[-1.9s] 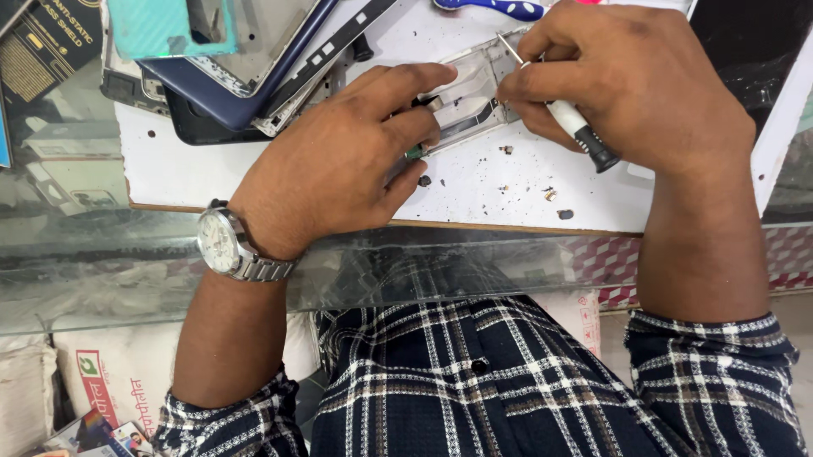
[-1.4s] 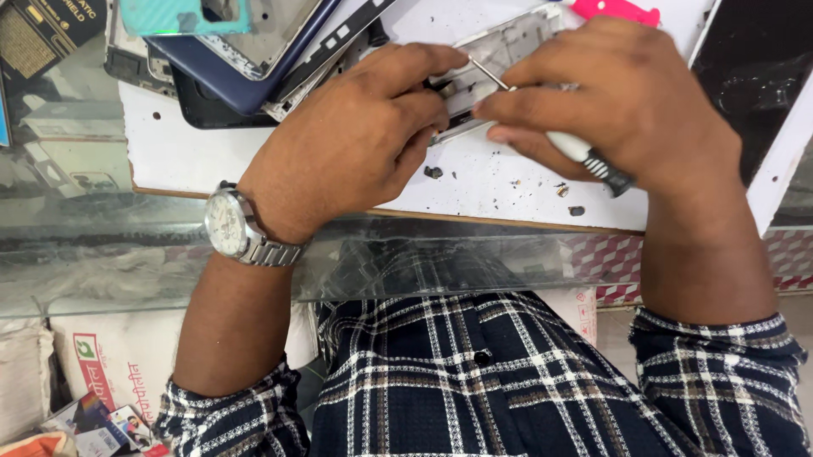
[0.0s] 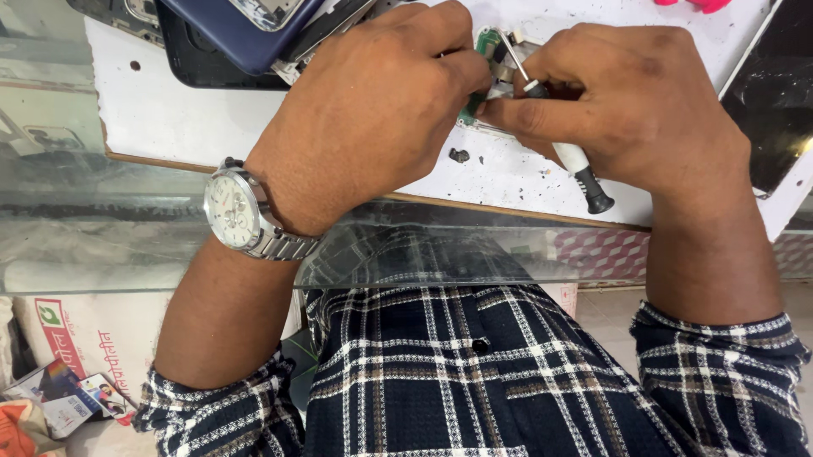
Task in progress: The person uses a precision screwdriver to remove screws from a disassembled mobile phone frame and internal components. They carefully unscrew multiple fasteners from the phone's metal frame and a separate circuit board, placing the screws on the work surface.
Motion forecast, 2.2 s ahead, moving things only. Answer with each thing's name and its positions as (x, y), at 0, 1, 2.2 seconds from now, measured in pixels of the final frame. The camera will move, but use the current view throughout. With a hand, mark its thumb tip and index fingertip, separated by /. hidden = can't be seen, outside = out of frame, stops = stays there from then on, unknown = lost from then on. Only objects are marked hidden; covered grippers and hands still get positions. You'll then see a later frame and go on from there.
left hand: (450, 86)/(460, 84) (471, 95)/(463, 86) (456, 97)/(466, 75)

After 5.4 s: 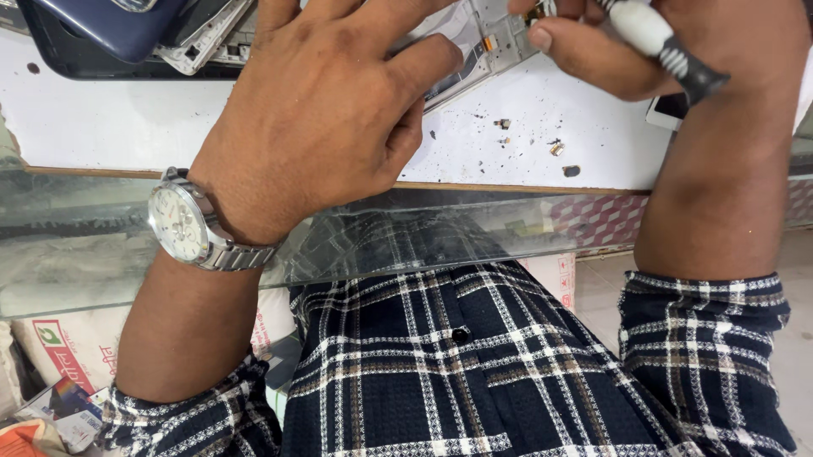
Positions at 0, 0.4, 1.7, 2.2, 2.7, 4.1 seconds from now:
black and white precision screwdriver: hidden (600, 69) hidden hidden (540, 36) (539, 24)
silver phone frame with green circuit board: (464, 53) (460, 57) (441, 52) (425, 65) (426, 69) (437, 62)
left hand: (402, 97)/(432, 61) (403, 98)/(434, 58) (390, 53)/(388, 26) (389, 55)/(383, 37) (380, 47)/(416, 43) (436, 95)/(377, 12)

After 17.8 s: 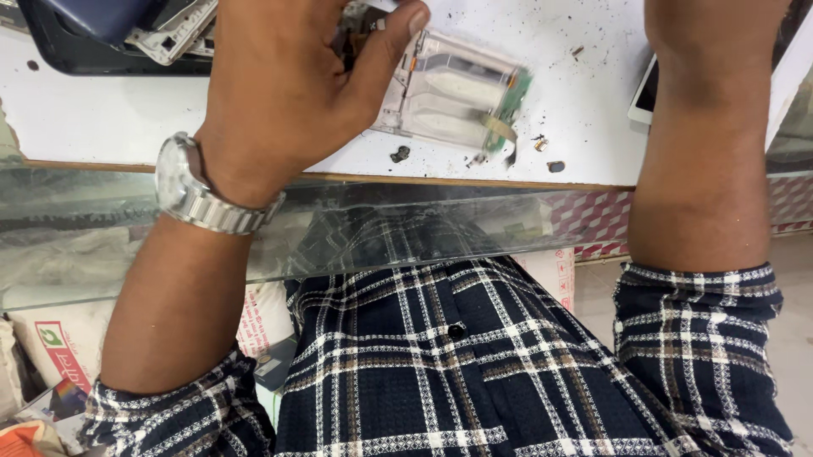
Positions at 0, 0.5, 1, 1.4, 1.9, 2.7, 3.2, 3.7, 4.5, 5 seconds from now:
black and white precision screwdriver: hidden hidden (603, 15) (553, 61) (552, 55) (534, 64) (539, 71) (557, 67) (599, 26) (600, 16)
silver phone frame with green circuit board: (438, 89) (452, 93) (452, 56) (458, 77) (451, 71) (453, 55) (453, 57) (460, 59) (463, 57) (454, 47)
left hand: (396, 33)/outside (394, 140)/(434, 6) (395, 135)/outside (391, 113)/outside (386, 98)/(360, 29) (393, 104)/(343, 26) (393, 98)/(340, 35) (396, 99)/(345, 35) (395, 95)/(345, 36) (384, 86)/(332, 29)

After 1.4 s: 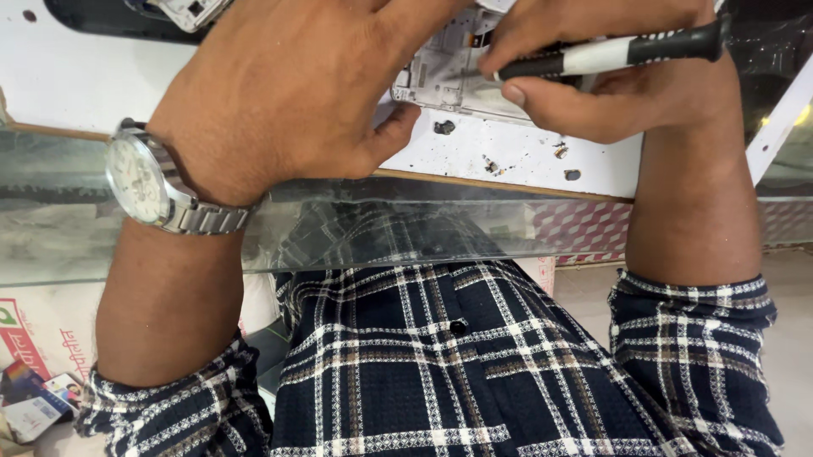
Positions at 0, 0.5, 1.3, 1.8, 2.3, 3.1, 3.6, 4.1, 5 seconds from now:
black and white precision screwdriver: (588, 58) (586, 53) (569, 61) (573, 69) (590, 66) (632, 27) (628, 18) (617, 38) (572, 47)
silver phone frame with green circuit board: (489, 69) (482, 62) (484, 46) (484, 48) (489, 51) (492, 49) (486, 37) (485, 41) (478, 38)
left hand: (414, 102)/outside (409, 86)/(392, 10) (415, 93)/(372, 6) (416, 86)/(369, 15) (418, 88)/(372, 16) (416, 84)/(371, 17) (408, 73)/(361, 8) (403, 79)/(359, 10) (413, 73)/(366, 13)
right hand: (511, 83)/(502, 60) (510, 74)/(507, 57) (517, 76)/(501, 64) (506, 74)/(500, 59) (519, 82)/(516, 63) (541, 78)/(531, 69) (600, 38)/(588, 31) (575, 38)/(573, 13) (510, 78)/(493, 63)

